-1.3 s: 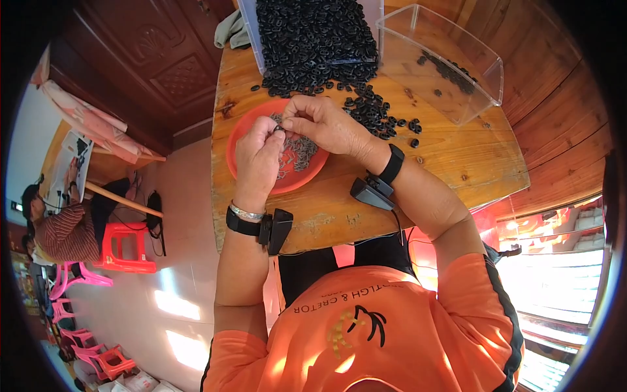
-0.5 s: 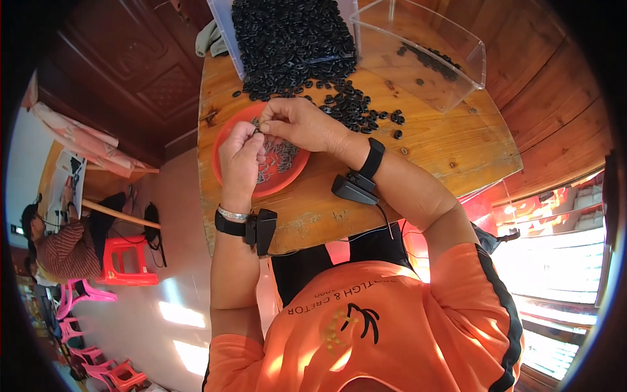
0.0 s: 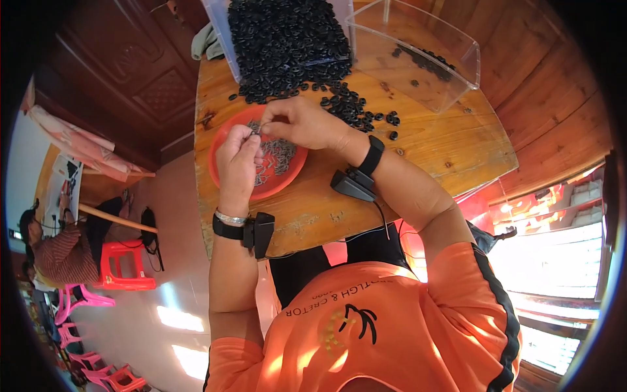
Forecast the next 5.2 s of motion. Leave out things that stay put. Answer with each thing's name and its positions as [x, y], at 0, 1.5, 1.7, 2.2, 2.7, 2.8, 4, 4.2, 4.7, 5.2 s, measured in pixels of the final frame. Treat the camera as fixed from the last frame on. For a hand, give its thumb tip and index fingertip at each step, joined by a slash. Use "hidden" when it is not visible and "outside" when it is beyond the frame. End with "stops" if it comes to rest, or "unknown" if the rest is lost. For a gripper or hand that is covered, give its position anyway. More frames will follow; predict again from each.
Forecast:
black oval plastic piece: hidden hidden hidden hidden [283, 106] [280, 109] [267, 132] [264, 134] stops
right hand: [265, 130]/[265, 128] [335, 97]/[331, 89] [334, 95]/[331, 91] [331, 96]/[331, 91] [290, 109]/[280, 100] [288, 114]/[278, 102] [278, 127]/[271, 124] [273, 128]/[266, 127] [270, 141]/[266, 141] [272, 140]/[276, 142]

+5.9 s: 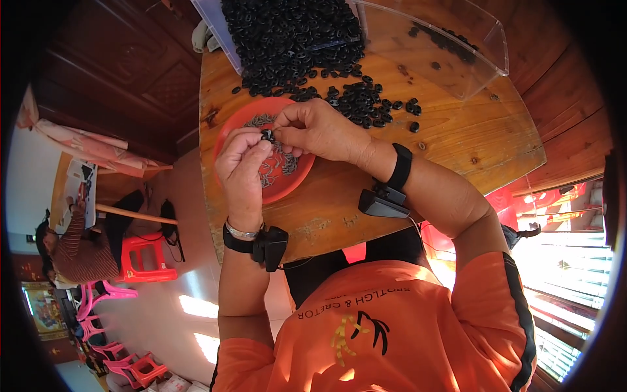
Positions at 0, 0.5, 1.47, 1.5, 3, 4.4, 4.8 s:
left hand: [266, 146]/[267, 145] [266, 143]/[267, 141] [244, 141]/[252, 140] [244, 140]/[252, 139] [263, 142]/[269, 146] stops
right hand: [275, 136]/[276, 140] [281, 136]/[284, 139] [276, 143]/[265, 131] [274, 145]/[262, 134] [281, 125]/[272, 119] [278, 131]/[270, 123] [278, 133]/[271, 125]

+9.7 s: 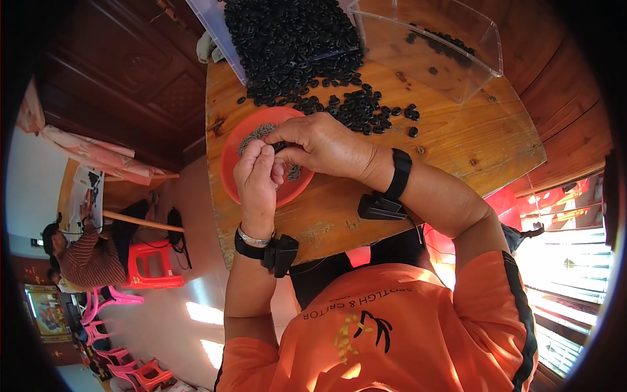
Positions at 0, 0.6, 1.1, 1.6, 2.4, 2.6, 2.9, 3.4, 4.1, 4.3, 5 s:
black oval plastic piece: [278, 146] [277, 150] [276, 148] [275, 147] [268, 143] [269, 146] [259, 141] [260, 141] [260, 142] [261, 144] [269, 145]
left hand: [267, 146]/[276, 154] [266, 148]/[279, 155] [262, 145]/[274, 152] [265, 148]/[273, 157] [262, 147]/[267, 150] [265, 151]/[270, 151] [254, 148]/[261, 147] [256, 146]/[262, 145] [255, 150]/[263, 147] [255, 150]/[262, 148] [264, 153]/[270, 154]
right hand: [282, 159]/[269, 142] [281, 158]/[274, 148] [280, 158]/[264, 142] [285, 159]/[263, 143] [276, 148]/[279, 151] [277, 150]/[281, 154] [275, 156]/[280, 160] [275, 153]/[278, 156] [279, 145]/[283, 149] stops

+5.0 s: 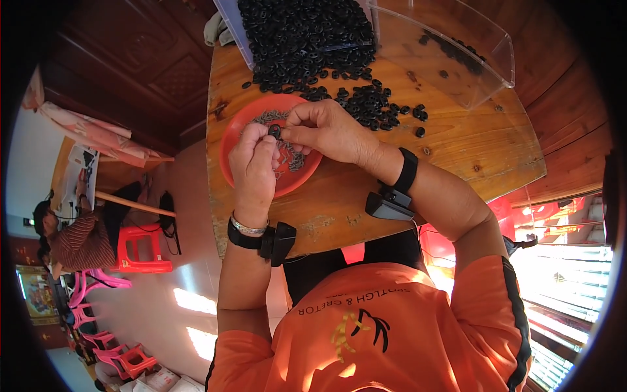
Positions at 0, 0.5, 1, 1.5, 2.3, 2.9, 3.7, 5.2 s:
left hand: [268, 139]/[274, 141] [266, 139]/[272, 138] [266, 138]/[273, 138] [264, 138]/[269, 139] [270, 137]/[274, 142] [262, 141]/[276, 146] [266, 142]/[282, 147] [286, 135]/[293, 145]
right hand: [286, 134]/[291, 141] [283, 133]/[289, 141] [283, 146]/[285, 141] [283, 149]/[271, 128] [282, 144]/[271, 130] [284, 152]/[270, 130] [281, 152]/[277, 139] [361, 80]/[363, 80]

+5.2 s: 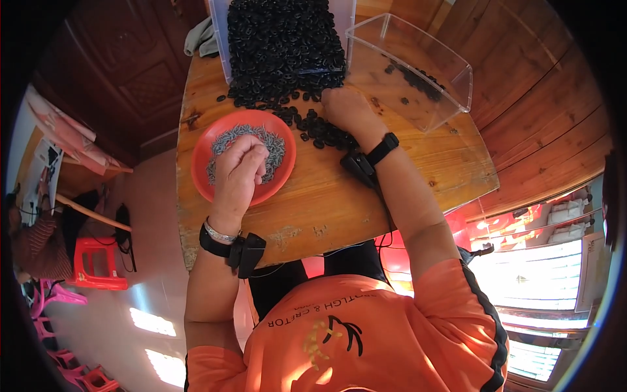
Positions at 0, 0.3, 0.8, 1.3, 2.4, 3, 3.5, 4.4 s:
black oval plastic piece: hidden [292, 106] [256, 146] [237, 137] [233, 139] [250, 143] [228, 137] [241, 140]
left hand: [260, 148]/[265, 158] [261, 148]/[266, 156] [262, 150]/[263, 155] [240, 142]/[246, 148] [233, 144]/[240, 149] [250, 146]/[256, 150] [228, 139]/[234, 144] [239, 142]/[245, 150]
right hand: [328, 103]/[330, 104] [300, 111]/[297, 105] [265, 143]/[262, 138] [265, 154]/[263, 144] [256, 148]/[254, 148] [259, 134]/[260, 140] [259, 172]/[255, 163] [264, 160]/[261, 152]

